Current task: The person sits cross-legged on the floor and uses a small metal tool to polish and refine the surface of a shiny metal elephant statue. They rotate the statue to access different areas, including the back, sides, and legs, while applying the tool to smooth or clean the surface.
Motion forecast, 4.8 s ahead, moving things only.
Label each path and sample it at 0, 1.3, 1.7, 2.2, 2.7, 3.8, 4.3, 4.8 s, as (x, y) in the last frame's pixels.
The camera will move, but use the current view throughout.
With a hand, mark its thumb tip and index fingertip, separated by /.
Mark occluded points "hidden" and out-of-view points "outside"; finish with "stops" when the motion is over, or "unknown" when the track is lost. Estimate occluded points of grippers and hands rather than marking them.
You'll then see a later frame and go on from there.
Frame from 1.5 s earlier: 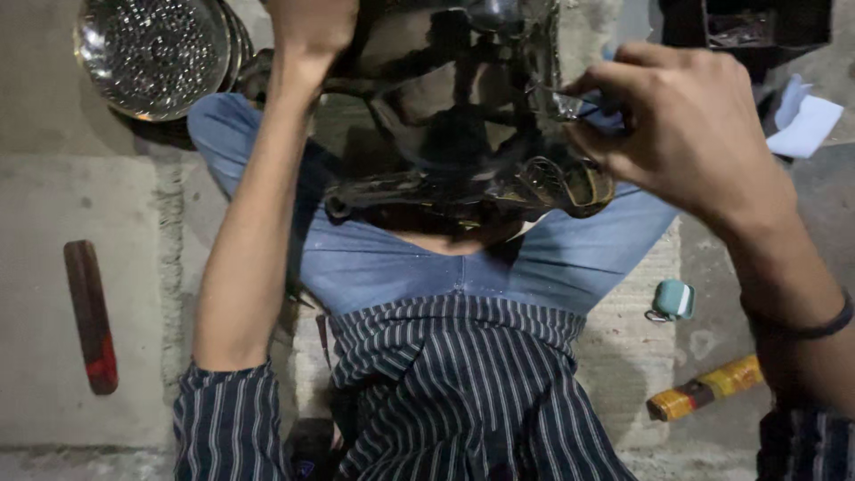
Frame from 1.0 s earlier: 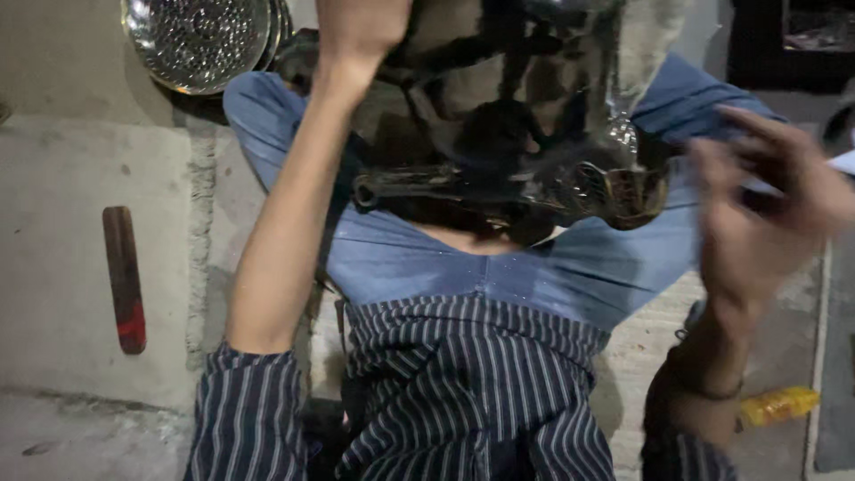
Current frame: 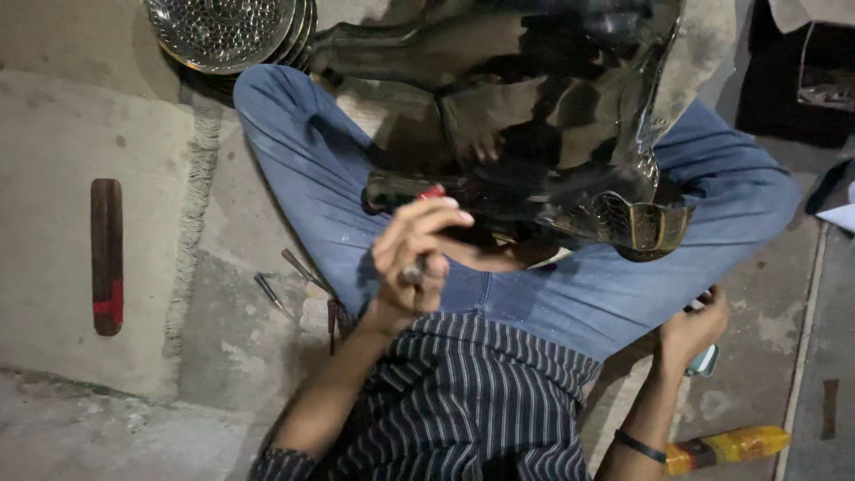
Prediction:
shiny black metal elephant statue: (528, 87) (528, 87) (528, 87) (528, 55) (542, 62) outside outside outside
metal engraving tool with dark brown handle: (413, 273) (544, 279) (709, 297) (696, 246) (691, 235) hidden hidden hidden
small red-handled tool: (427, 198) (500, 229) (400, 141) hidden hidden hidden (493, 116) (510, 111)
left hand: (443, 258)/(438, 246) (561, 339)/(592, 314) (463, 200)/(471, 185) outside (429, 42)/(387, 42) (390, 88)/(413, 150) (459, 45)/(472, 96) (456, 59)/(475, 108)
right hand: (675, 277)/(715, 277) (546, 304)/(558, 274) (701, 285)/(719, 256) (693, 226)/(687, 216) (700, 217)/(676, 213) outside unknown

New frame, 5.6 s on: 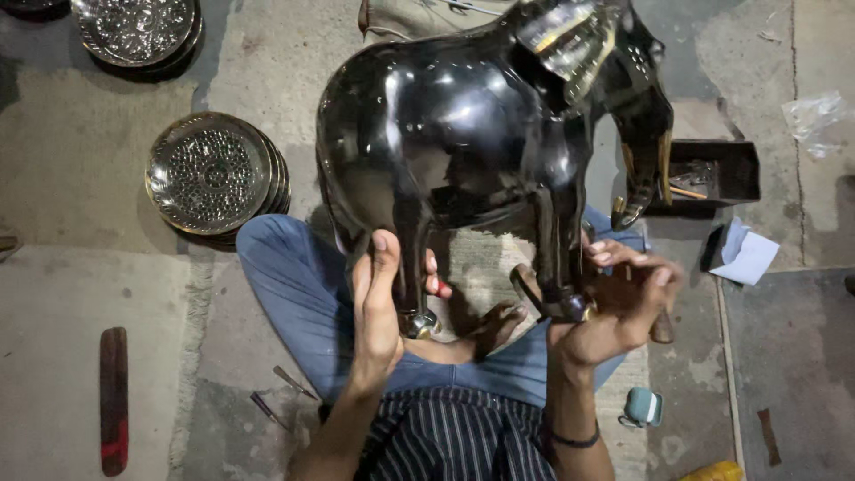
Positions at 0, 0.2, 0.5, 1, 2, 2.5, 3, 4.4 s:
shiny black metal elephant statue: (474, 134) (475, 127) (488, 120) (490, 113) (476, 131) (482, 115) (479, 124) (473, 117)
metal engraving tool with dark brown handle: (655, 305) (689, 268) (687, 236) (658, 239) (704, 333) (680, 237) (666, 244) (602, 193)
small red-handled tool: (440, 289) (456, 293) (488, 289) (470, 287) stops
left hand: (378, 236)/(419, 257) (392, 231)/(435, 248) (416, 232)/(469, 243) (387, 238)/(453, 247) (405, 239)/(461, 248) (408, 250)/(460, 252) (406, 257)/(452, 253) (402, 256)/(452, 259)
right hand: (667, 276)/(634, 266) (692, 242)/(657, 233) (690, 202)/(662, 201) (660, 207)/(631, 210) (675, 294)/(681, 276) (642, 214)/(682, 220) (630, 218)/(645, 219) (577, 211)/(558, 144)

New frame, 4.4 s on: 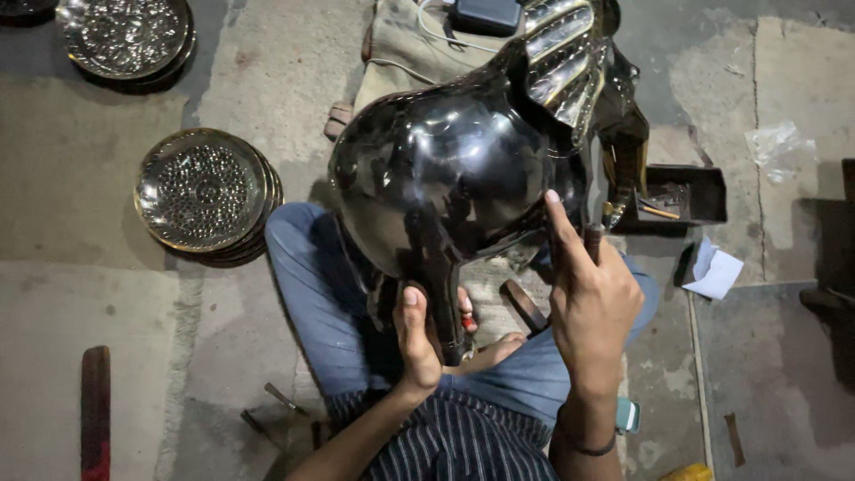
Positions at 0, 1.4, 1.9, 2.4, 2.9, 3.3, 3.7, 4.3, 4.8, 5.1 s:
shiny black metal elephant statue: (474, 167) (459, 181) (453, 185) (443, 199) (446, 190) (449, 187) (451, 186) (451, 186) (463, 167) (468, 160)
metal engraving tool with dark brown handle: (592, 240) (604, 179) (611, 159) (609, 150) (609, 149) (610, 142) (604, 144) (600, 145) (598, 141) (607, 135)
small red-handled tool: (468, 322) (475, 345) (473, 344) (469, 357) (474, 342) (475, 335) (474, 334) (472, 336) (477, 322) (473, 323)
left hand: (403, 291)/(450, 292) (406, 302)/(453, 313) (400, 311)/(447, 321) (399, 314)/(424, 313) (408, 303)/(439, 306) (407, 305)/(445, 315) (406, 304)/(437, 297) (408, 307)/(445, 309) (414, 289)/(458, 303) (420, 291)/(453, 292)
right hand: (569, 253)/(553, 195) (601, 174)/(604, 167) (578, 165)/(599, 142) (579, 158)/(626, 120) (586, 157)/(625, 119) (589, 147)/(623, 112) (589, 150)/(606, 126) (580, 151)/(596, 130) (583, 144)/(597, 134) (587, 142)/(598, 129)

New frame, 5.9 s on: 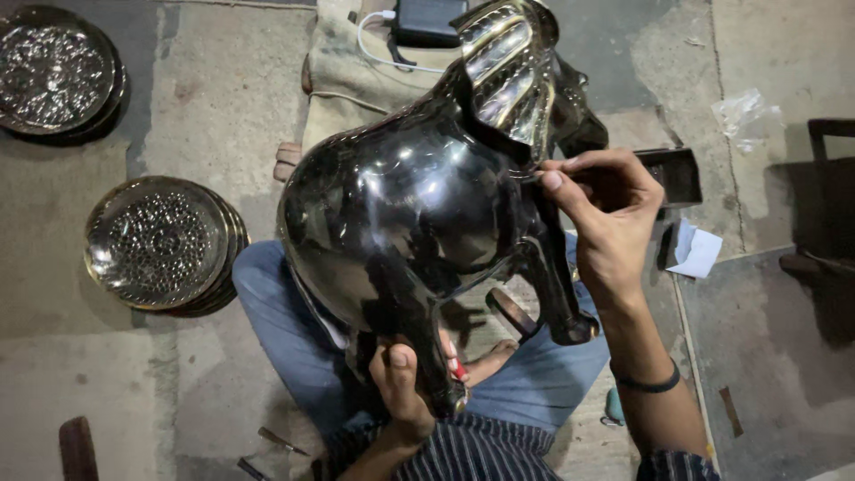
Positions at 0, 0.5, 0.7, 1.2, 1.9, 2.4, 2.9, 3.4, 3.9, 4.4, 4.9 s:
metal engraving tool with dark brown handle: (572, 171) (622, 287) (579, 266) (525, 299) (561, 264) (561, 267) (566, 269) stops
right hand: (552, 178)/(571, 166) (571, 281)/(560, 243) (558, 281)/(540, 224) (491, 311)/(477, 255) (536, 277)/(518, 219) (537, 272)/(523, 221) (541, 273)/(531, 226) stops

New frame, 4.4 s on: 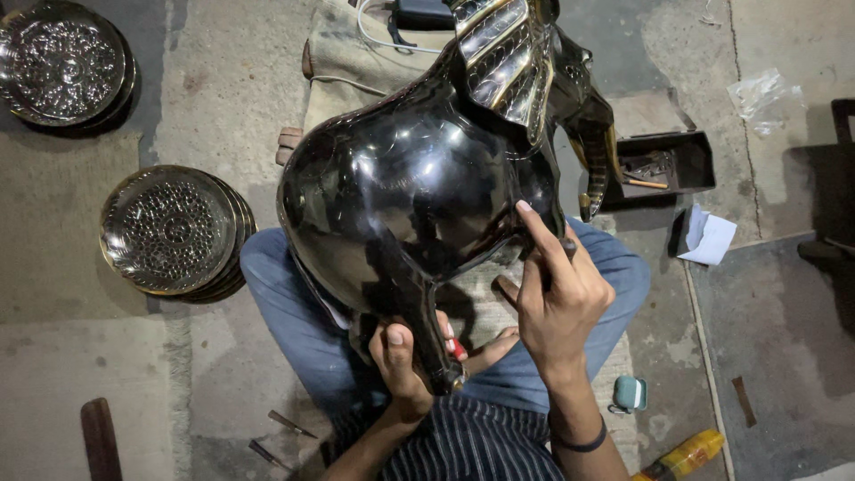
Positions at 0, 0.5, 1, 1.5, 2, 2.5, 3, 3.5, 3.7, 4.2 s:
shiny black metal elephant statue: (427, 182) (426, 183) (430, 183) (438, 173) (444, 161) (442, 178) (433, 178) (427, 183) (426, 178) (432, 188)
metal engraving tool with dark brown handle: (566, 246) (567, 246) (580, 252) (549, 256) (463, 318) (392, 248) (478, 236) (554, 226) (536, 216) (518, 291)
left hand: (391, 329)/(436, 326) (392, 328)/(438, 329) (393, 326)/(437, 326) (398, 316)/(437, 317) (413, 308)/(422, 288) (423, 313)/(421, 289) (430, 334)/(417, 298) (431, 334)/(438, 324) (399, 325)/(439, 325) (394, 326)/(441, 330)
right hand: (540, 248)/(530, 203) (540, 247)/(529, 205) (553, 259)/(537, 214) (520, 271)/(490, 219) (434, 317)/(397, 294) (416, 266)/(331, 182) (457, 337)/(441, 282) (552, 238)/(541, 174) (535, 230)/(520, 205) (498, 299)/(503, 253)

